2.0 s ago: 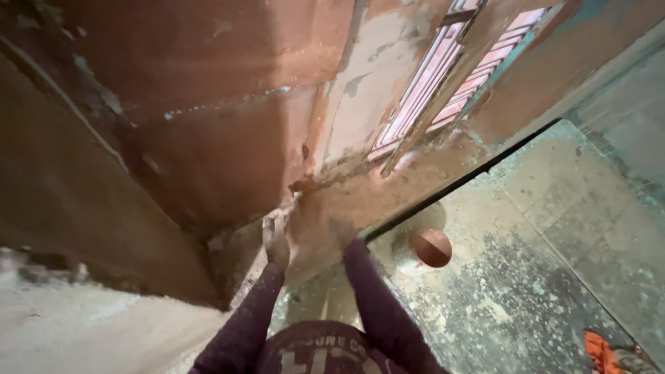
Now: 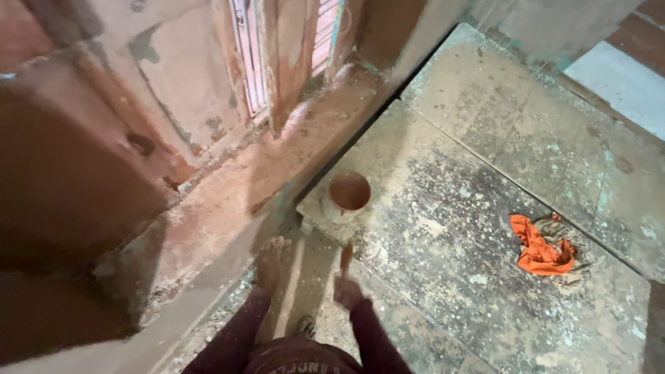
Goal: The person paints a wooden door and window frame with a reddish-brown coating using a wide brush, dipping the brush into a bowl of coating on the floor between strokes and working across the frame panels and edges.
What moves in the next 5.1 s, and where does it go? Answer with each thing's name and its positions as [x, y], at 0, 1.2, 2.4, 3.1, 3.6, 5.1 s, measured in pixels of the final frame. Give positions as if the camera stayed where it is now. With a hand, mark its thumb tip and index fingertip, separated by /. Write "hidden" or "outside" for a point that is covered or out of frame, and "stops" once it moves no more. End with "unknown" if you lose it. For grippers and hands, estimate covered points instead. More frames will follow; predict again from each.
wide paintbrush: [346, 258] [356, 204] [356, 197] [358, 198] [370, 210] [377, 215]
left hand: [280, 240]/[285, 235] [351, 219]/[351, 212] [350, 216]/[347, 201] [347, 217]/[344, 201] [363, 226]/[360, 201] [364, 219]/[353, 198]
right hand: [329, 274]/[334, 282] [356, 220]/[359, 210] [354, 197]/[351, 198] [367, 207]/[357, 199] [384, 231]/[380, 231] [387, 233]/[386, 226]

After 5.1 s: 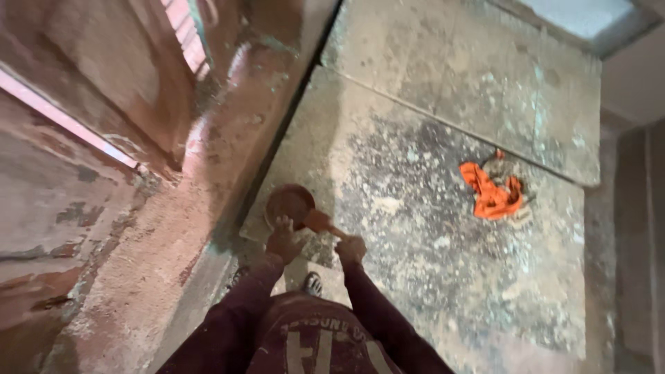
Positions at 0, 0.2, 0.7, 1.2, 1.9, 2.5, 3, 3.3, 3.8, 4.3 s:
wide paintbrush: [322, 223] [320, 223] [251, 186] [187, 245] outside outside outside [69, 289] [57, 277] outside
left hand: [310, 236]/[291, 213] [307, 233]/[289, 214] [245, 268]/[243, 257] [115, 282]/[69, 283] [42, 310]/[14, 299] [66, 319]/[32, 318] [62, 341]/[16, 344] [60, 343]/[15, 347] [67, 336]/[22, 337] [85, 317]/[46, 319]
right hand: [338, 241]/[335, 232] [343, 237]/[334, 242] [285, 218]/[273, 217] [218, 260]/[219, 254] [36, 275]/[35, 243] [37, 275]/[18, 246] outside [83, 288]/[63, 269] [82, 282]/[66, 264] [67, 270]/[44, 249]

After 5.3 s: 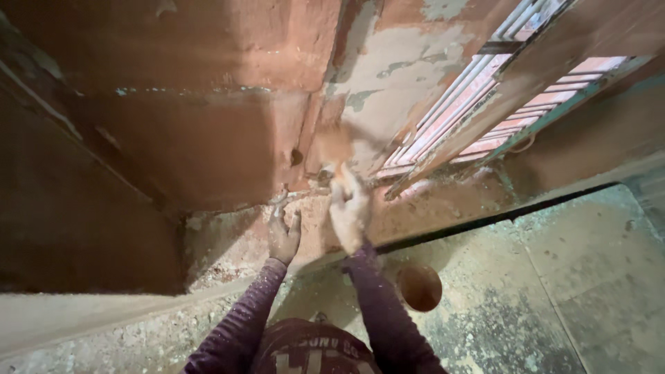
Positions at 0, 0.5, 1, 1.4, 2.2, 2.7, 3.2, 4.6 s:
wide paintbrush: [335, 148] [323, 178] [322, 177] [345, 118] [313, 200] [313, 202] [368, 105] [329, 128]
left hand: [298, 213]/[291, 198] [298, 212]/[290, 198] [293, 214]/[286, 201] [294, 217]/[287, 205] [293, 215]/[285, 201] [287, 216]/[280, 203] [285, 217]/[275, 204] [289, 218]/[281, 204]
right hand: [333, 189]/[342, 171] [328, 205]/[333, 185] [326, 198]/[333, 181] [345, 178]/[355, 161] [314, 218]/[317, 210] [321, 218]/[323, 211] [366, 172]/[377, 146] [332, 183]/[340, 166]

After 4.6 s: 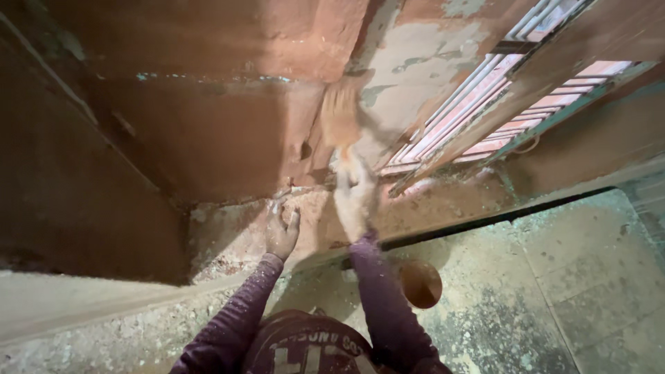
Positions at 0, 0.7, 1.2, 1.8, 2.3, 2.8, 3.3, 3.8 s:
wide paintbrush: [341, 123] [307, 165] [327, 143] [346, 128] [358, 112] [355, 116] [342, 138] [317, 181]
left hand: [296, 212]/[288, 198] [295, 204]/[290, 188] [296, 200]/[290, 188] [297, 207]/[289, 195] [298, 189]/[290, 176] [303, 165]/[291, 156] [298, 168]/[287, 161] [291, 179]/[282, 175]
right hand: [341, 177]/[350, 161] [316, 187]/[323, 171] [331, 187]/[337, 170] [346, 180]/[356, 163] [352, 172]/[362, 155] [353, 172]/[361, 157] [343, 179]/[351, 163] [322, 201]/[326, 190]

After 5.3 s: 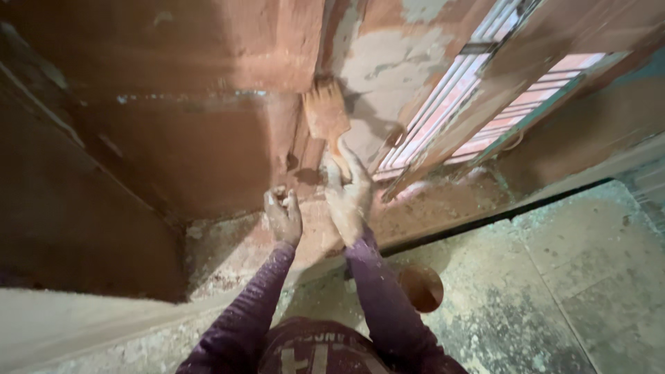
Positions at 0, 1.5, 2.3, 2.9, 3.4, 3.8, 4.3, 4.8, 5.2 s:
wide paintbrush: [328, 117] [304, 213] [313, 178] [309, 196] [314, 177] [319, 150] [311, 171] [307, 210] [318, 146]
left hand: [291, 193]/[283, 189] [279, 192]/[275, 192] [276, 194]/[268, 195] [270, 198]/[262, 195] [276, 199]/[266, 194] [273, 195]/[264, 193] [274, 197]/[266, 194] [271, 196]/[267, 195] [275, 197]/[271, 197]
right hand: [331, 174]/[338, 155] [310, 211]/[315, 196] [317, 209]/[322, 201] [311, 217]/[313, 212] [317, 213]/[320, 204] [322, 195]/[326, 184] [317, 201]/[320, 193] [308, 218]/[311, 212] [321, 192]/[323, 182]

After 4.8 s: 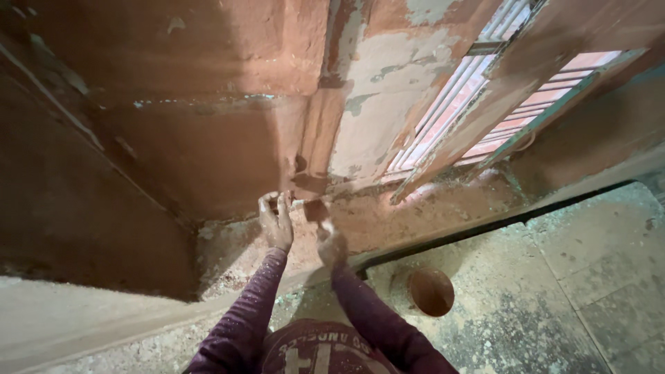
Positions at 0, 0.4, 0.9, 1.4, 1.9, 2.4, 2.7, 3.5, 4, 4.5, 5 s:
wide paintbrush: [316, 212] [327, 148] [338, 114] [348, 102] [332, 133] [319, 173] [323, 150] [314, 193] [314, 210] [310, 191] [296, 195]
right hand: [316, 219]/[320, 213] [329, 193]/[332, 183] [340, 179]/[342, 169] [349, 174]/[352, 164] [339, 185]/[343, 175] [325, 202]/[328, 192] [331, 199]/[335, 189] [320, 213]/[325, 206] [317, 215]/[321, 209] [315, 206]/[317, 199] [307, 207]/[307, 196]

